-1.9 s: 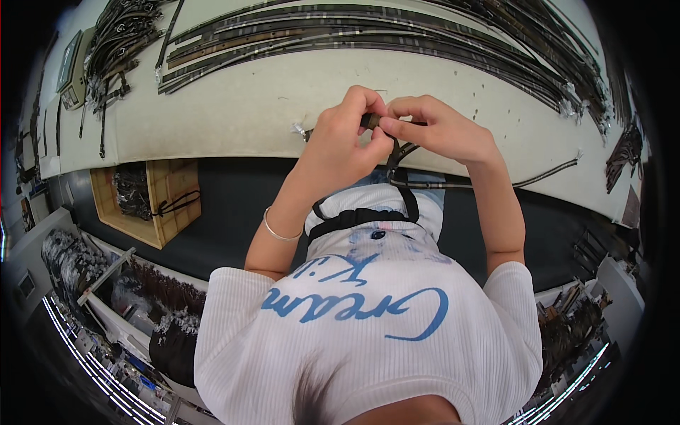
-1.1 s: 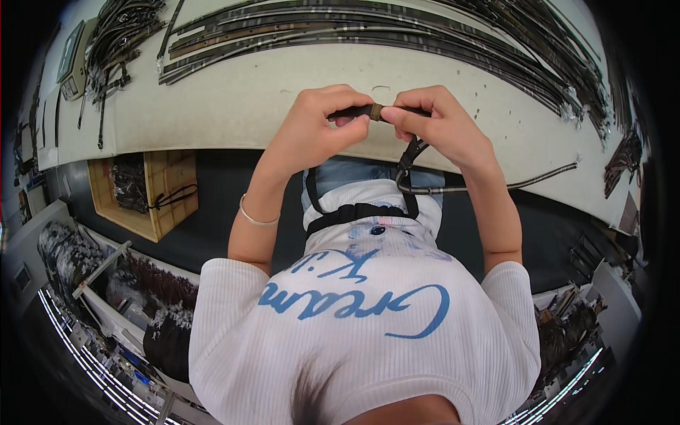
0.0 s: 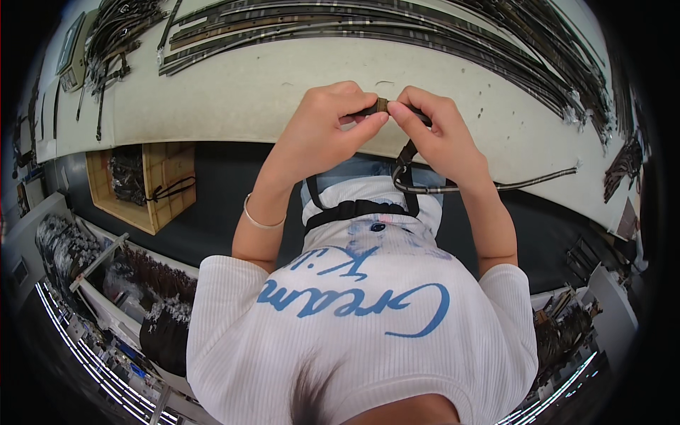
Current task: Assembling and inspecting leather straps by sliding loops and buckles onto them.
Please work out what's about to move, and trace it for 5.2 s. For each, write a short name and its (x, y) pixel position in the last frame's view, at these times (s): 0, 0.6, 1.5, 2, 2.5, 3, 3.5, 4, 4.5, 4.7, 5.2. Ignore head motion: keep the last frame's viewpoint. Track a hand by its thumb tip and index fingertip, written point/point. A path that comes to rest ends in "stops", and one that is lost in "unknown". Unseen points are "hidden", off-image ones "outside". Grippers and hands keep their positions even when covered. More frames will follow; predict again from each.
dark plaid leather strap with buckle and loop: (403, 161) (386, 151) (388, 161) (396, 103) (405, 97) (452, 79) (433, 90) (397, 116) (466, 101) (475, 97) (446, 93)
left hand: (377, 120)/(375, 110) (379, 97)/(386, 74) (345, 88)/(376, 55) (354, 84)/(378, 64) (358, 93)/(352, 88) (350, 89)/(344, 81) (332, 98)/(333, 115) (265, 89)/(280, 107) (388, 102)/(380, 107) (399, 98)/(391, 97) (402, 93)/(395, 93)
right hand: (392, 108)/(399, 116) (390, 89)/(394, 103) (381, 91)/(377, 102) (372, 92)/(379, 99) (378, 91)/(389, 99) (380, 86)/(393, 92) (354, 129)/(369, 99) (423, 154)/(435, 134) (527, 119)/(534, 103) (499, 103)/(509, 78) (435, 100)/(419, 83)

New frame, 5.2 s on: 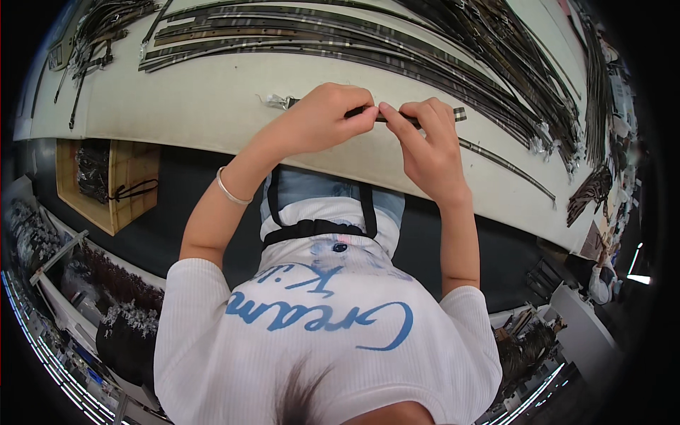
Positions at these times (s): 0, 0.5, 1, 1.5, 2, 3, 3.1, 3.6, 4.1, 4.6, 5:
dark plaid leather strap with buckle and loop: (414, 120) (411, 114) (410, 107) (404, 98) (402, 96) (387, 90) (392, 92) (386, 153) (375, 148) (373, 136) (416, 90)
left hand: (371, 117)/(364, 116) (371, 125)/(373, 113) (369, 118)/(370, 108) (372, 113)/(372, 100) (369, 103)/(360, 94) (361, 83)/(355, 76) (361, 84)/(355, 76) (364, 84)/(357, 70) (359, 70)/(362, 63) (328, 54)/(339, 49) (313, 72)/(322, 69)
right hand: (402, 126)/(389, 109) (394, 116)/(400, 109) (392, 104)/(393, 102) (383, 100)/(388, 105) (386, 94)/(390, 99) (373, 82)/(383, 85) (373, 83)/(381, 86) (379, 75)/(376, 85) (390, 72)/(382, 75) (386, 105)/(409, 80) (438, 108)/(434, 86)

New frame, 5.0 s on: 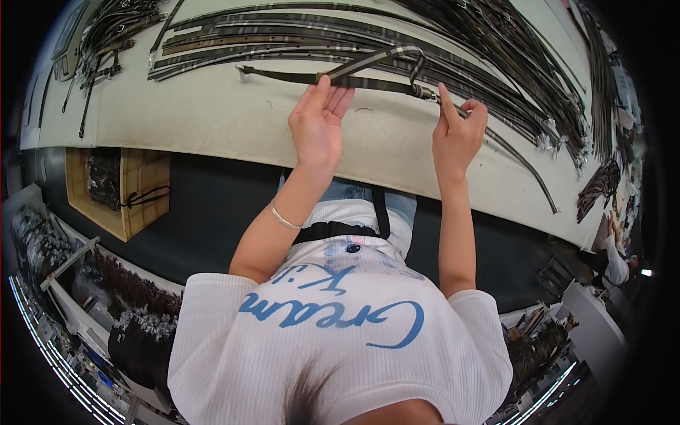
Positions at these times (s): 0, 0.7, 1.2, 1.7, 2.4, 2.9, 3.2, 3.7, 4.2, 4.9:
dark plaid leather strap with buckle and loop: (423, 92) (422, 99) (426, 122) (438, 104) (406, 80) (413, 83) (417, 84) (419, 88) (397, 107) (393, 110)
left hand: (321, 79)/(330, 75) (332, 88)/(343, 77) (337, 84)/(337, 73) (349, 102)/(347, 98) (357, 103)/(361, 86) (357, 116)/(356, 103) (359, 117)/(360, 101) (360, 116)/(360, 101) (363, 122)/(366, 107) (361, 126)/(362, 110)
right hand: (445, 110)/(440, 88) (359, 92)/(346, 73) (371, 97)/(350, 76) (373, 101)/(373, 77) (375, 96)/(376, 98) (375, 104)/(374, 108) (378, 106)/(376, 110) (378, 107)/(377, 106) (376, 112)/(376, 112) (367, 112)/(374, 113)

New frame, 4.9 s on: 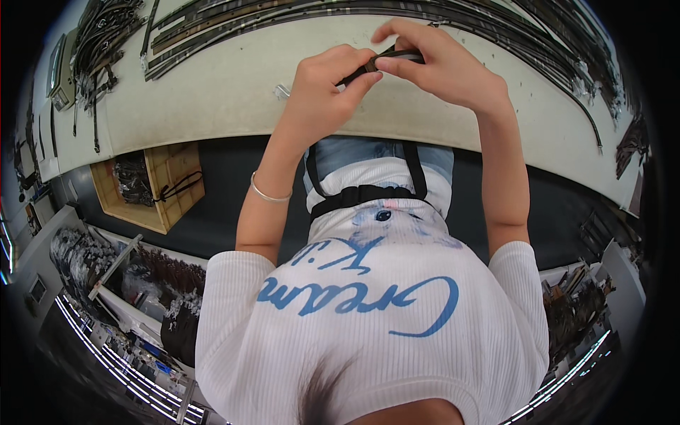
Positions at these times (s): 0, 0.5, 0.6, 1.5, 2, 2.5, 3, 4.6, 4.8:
dark plaid leather strap with buckle and loop: (409, 55) (404, 55) (404, 55) (406, 72) (403, 55) (414, 30) (403, 26) (411, 63) (412, 62)
left hand: (375, 78)/(374, 60) (363, 89)/(358, 75) (365, 88)/(358, 74) (351, 84)/(360, 104) (362, 81)/(364, 78) (369, 90)/(369, 70) (370, 90)/(367, 74) (360, 100)/(350, 96) (361, 94)/(345, 94)
right hand: (379, 61)/(387, 61) (378, 70)/(385, 76) (378, 70)/(384, 75) (378, 90)/(385, 88) (384, 68)/(396, 45) (404, 63)/(406, 66) (384, 65)/(382, 65) unknown

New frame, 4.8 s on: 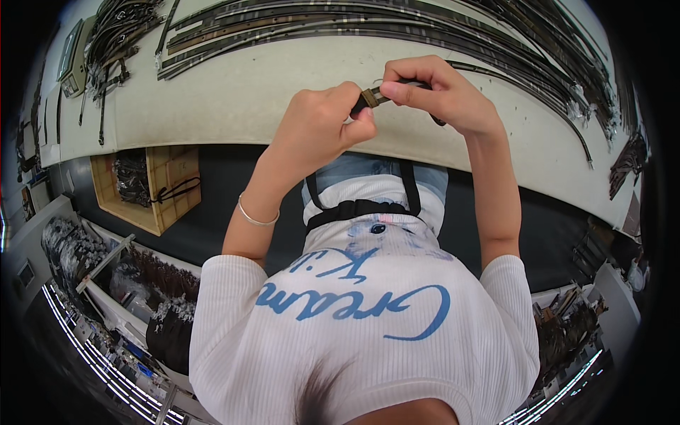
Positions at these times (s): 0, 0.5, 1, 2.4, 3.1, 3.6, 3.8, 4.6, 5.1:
dark plaid leather strap with buckle and loop: (414, 84) (409, 86) (409, 61) (385, 85) (379, 59) (457, 89) (467, 93) (394, 78) (418, 75)
left hand: (365, 111)/(350, 111) (356, 105)/(358, 104) (357, 103)/(362, 120) (356, 95)/(358, 92) (366, 66)/(362, 56) (374, 77)/(362, 75) (381, 77)/(365, 75) (355, 79)/(348, 83) (322, 74)/(331, 88)
right hand: (384, 93)/(406, 107) (384, 84)/(401, 77) (389, 103)/(393, 104) (378, 97)/(378, 76) (380, 69)/(382, 46) (385, 79)/(380, 59) (394, 82)/(386, 58) (389, 86)/(394, 70) (405, 87)/(411, 68)

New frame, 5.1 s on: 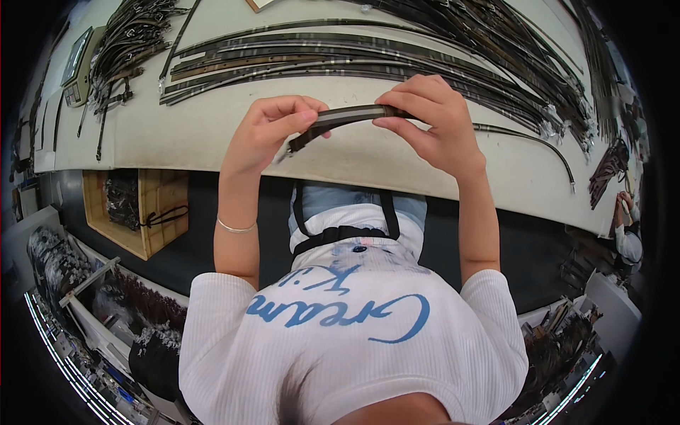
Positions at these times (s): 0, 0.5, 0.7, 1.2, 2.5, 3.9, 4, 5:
dark plaid leather strap with buckle and loop: (393, 112) (413, 113) (402, 111) (429, 108) (434, 115) (438, 133) (438, 133) (450, 137)
left hand: (311, 112)/(318, 124) (302, 107)/(308, 118) (295, 112)/(296, 123) (289, 108)/(291, 119) (359, 111)/(349, 101) (408, 140)/(420, 122) (409, 141)/(421, 123) (367, 139)/(371, 116)
right hand: (382, 123)/(387, 105) (385, 127)/(392, 111) (386, 108)/(408, 113) (411, 107)/(420, 98) (440, 118)/(422, 123) (459, 133)/(436, 149) (460, 134)/(436, 150) (475, 136)/(451, 138)

